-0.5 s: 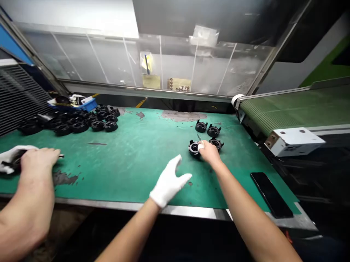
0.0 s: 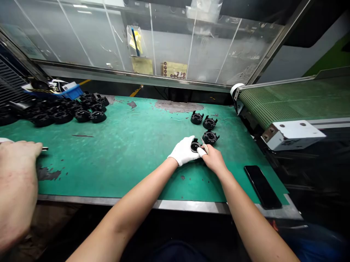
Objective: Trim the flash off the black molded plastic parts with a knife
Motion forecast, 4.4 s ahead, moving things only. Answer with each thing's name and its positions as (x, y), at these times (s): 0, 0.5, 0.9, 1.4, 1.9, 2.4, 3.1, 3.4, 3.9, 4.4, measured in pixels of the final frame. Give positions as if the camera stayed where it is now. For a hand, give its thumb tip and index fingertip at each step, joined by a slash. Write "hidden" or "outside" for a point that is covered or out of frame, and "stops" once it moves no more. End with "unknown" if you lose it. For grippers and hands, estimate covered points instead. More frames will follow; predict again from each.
small metal trimming knife: (206, 147) (193, 178) (184, 187) (183, 188) (196, 168) (178, 175) (186, 151) (159, 174) (159, 170) (173, 177)
round black molded plastic part: (196, 147) (169, 187) (168, 188) (167, 188) (167, 187) (155, 179) (156, 179) (157, 179) (157, 179) (153, 180)
left hand: (204, 154)/(196, 137) (179, 205)/(168, 173) (179, 205)/(168, 174) (178, 206)/(169, 175) (179, 206)/(169, 175) (152, 184)/(142, 158) (166, 186)/(154, 163) (167, 186)/(153, 168) (168, 186)/(155, 170) (158, 196)/(157, 165)
right hand: (201, 149)/(201, 147) (197, 187)/(191, 185) (195, 194)/(185, 187) (195, 194)/(185, 185) (206, 175)/(200, 166) (187, 180)/(182, 176) (194, 154)/(190, 150) (171, 182)/(163, 175) (174, 176)/(165, 168) (188, 183)/(177, 176)

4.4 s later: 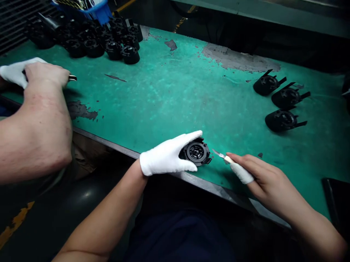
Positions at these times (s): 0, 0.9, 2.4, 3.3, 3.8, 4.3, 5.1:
small metal trimming knife: (224, 156) (214, 157) (214, 159) (211, 158) (220, 157) (213, 153) (210, 154)
left hand: (200, 173)/(203, 133) (217, 170)/(205, 134) (217, 171)/(204, 134) (216, 172)/(204, 134) (215, 175)/(207, 136) (212, 171)/(210, 135) (219, 164)/(196, 130)
right hand: (242, 171)/(227, 156) (234, 171)/(217, 154) (230, 173)/(216, 156) (231, 175)/(216, 157) (231, 168)/(220, 157) (226, 160)/(215, 151) (221, 161)/(212, 155)

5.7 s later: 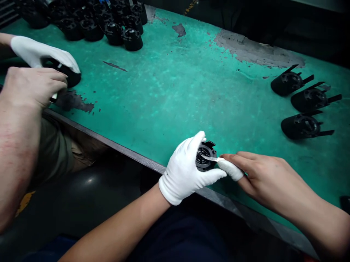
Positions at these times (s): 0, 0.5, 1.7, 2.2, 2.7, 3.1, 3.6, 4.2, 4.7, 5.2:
small metal trimming knife: (215, 159) (218, 164) (220, 161) (223, 155) (219, 153) (218, 167) (216, 163) (233, 155) (224, 168) (228, 164)
round black molded plastic part: (205, 157) (204, 158) (205, 158) (204, 157) (204, 157) (204, 156) (202, 161) (212, 161) stops
left hand: (227, 175)/(204, 134) (226, 174)/(203, 133) (228, 178)/(205, 136) (226, 176)/(205, 136) (225, 176)/(204, 136) (224, 175)/(203, 136) (221, 179)/(198, 138) (220, 188)/(194, 141) (228, 176)/(209, 140) (218, 201)/(207, 165)
right hand: (234, 168)/(222, 160) (231, 178)/(221, 174) (237, 175)/(225, 170) (238, 165)/(226, 159) (244, 163)/(226, 155) (240, 180)/(223, 174) (227, 180)/(212, 169) (245, 168)/(229, 153) (248, 186)/(225, 166) unknown

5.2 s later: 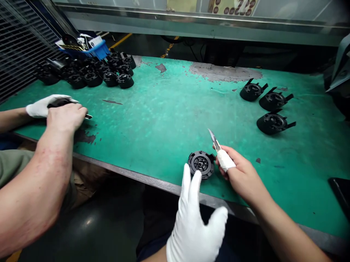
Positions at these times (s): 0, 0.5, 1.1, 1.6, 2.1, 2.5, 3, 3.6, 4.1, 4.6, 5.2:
small metal trimming knife: (218, 169) (220, 165) (221, 173) (219, 184) (216, 172) (216, 170) (222, 169) (223, 182) (221, 181) (222, 183) (226, 181)
round black molded plastic part: (201, 165) (203, 167) (202, 166) (202, 167) (201, 171) (202, 169) (203, 170) (201, 173) stops
left hand: (214, 204)/(196, 171) (218, 181)/(197, 148) (220, 183)/(198, 151) (219, 182)/(198, 151) (220, 184)/(202, 159) (219, 182)/(202, 157) (220, 182)/(203, 158) (219, 185)/(204, 166) (220, 186)/(203, 169) (220, 185)/(205, 170) (213, 194)/(208, 158)

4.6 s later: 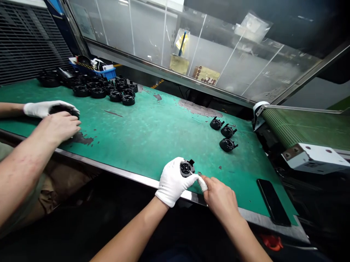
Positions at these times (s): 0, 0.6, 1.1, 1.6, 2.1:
left hand: (197, 173)/(188, 165) (193, 180)/(190, 158) (192, 179)/(192, 158) (193, 179)/(192, 158) (198, 183)/(185, 157)
right hand: (207, 183)/(201, 176) (209, 179)/(202, 176) (211, 177)/(201, 171) (211, 178)/(200, 173) (215, 187)/(202, 178)

